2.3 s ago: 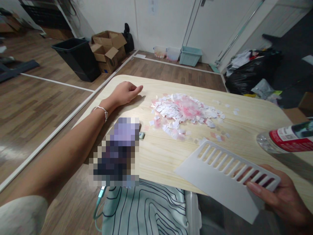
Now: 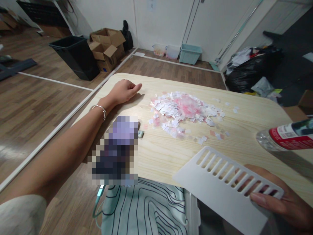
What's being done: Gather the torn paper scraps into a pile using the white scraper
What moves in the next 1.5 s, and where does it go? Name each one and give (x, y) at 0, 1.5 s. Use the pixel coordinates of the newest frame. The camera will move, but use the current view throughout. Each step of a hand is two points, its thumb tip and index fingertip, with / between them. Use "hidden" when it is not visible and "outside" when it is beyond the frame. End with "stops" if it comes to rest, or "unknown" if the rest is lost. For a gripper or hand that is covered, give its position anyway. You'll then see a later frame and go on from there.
white slotted plastic scraper: (229, 188) (228, 170)
right hand: (239, 182)/(241, 189) (229, 170)/(240, 176)

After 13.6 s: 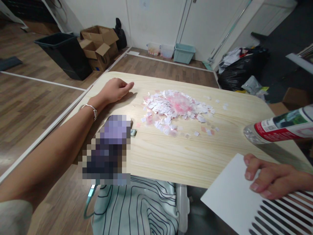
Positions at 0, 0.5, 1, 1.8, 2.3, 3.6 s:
white slotted plastic scraper: (254, 202) (284, 173) (281, 143) (254, 161) (257, 156) (228, 157)
right hand: (272, 194)/(259, 194) outside/(294, 177) (269, 150)/(282, 150) (260, 155)/(274, 149) (265, 150)/(289, 155) (239, 157)/(247, 147)

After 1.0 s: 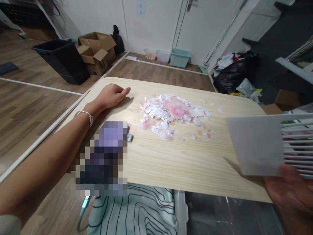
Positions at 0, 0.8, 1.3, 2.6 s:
white slotted plastic scraper: (274, 145) (250, 164) (253, 159) (226, 160)
right hand: (263, 153)/(276, 152) (256, 158)/(269, 151) (259, 152)/(283, 157) (236, 160)/(243, 149)

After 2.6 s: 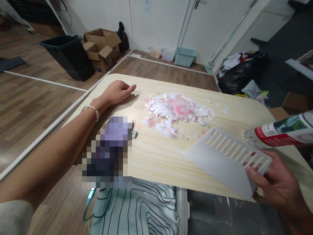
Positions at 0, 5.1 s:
white slotted plastic scraper: (229, 161) (242, 180)
right hand: (239, 161)/(247, 151) (245, 185)/(262, 188)

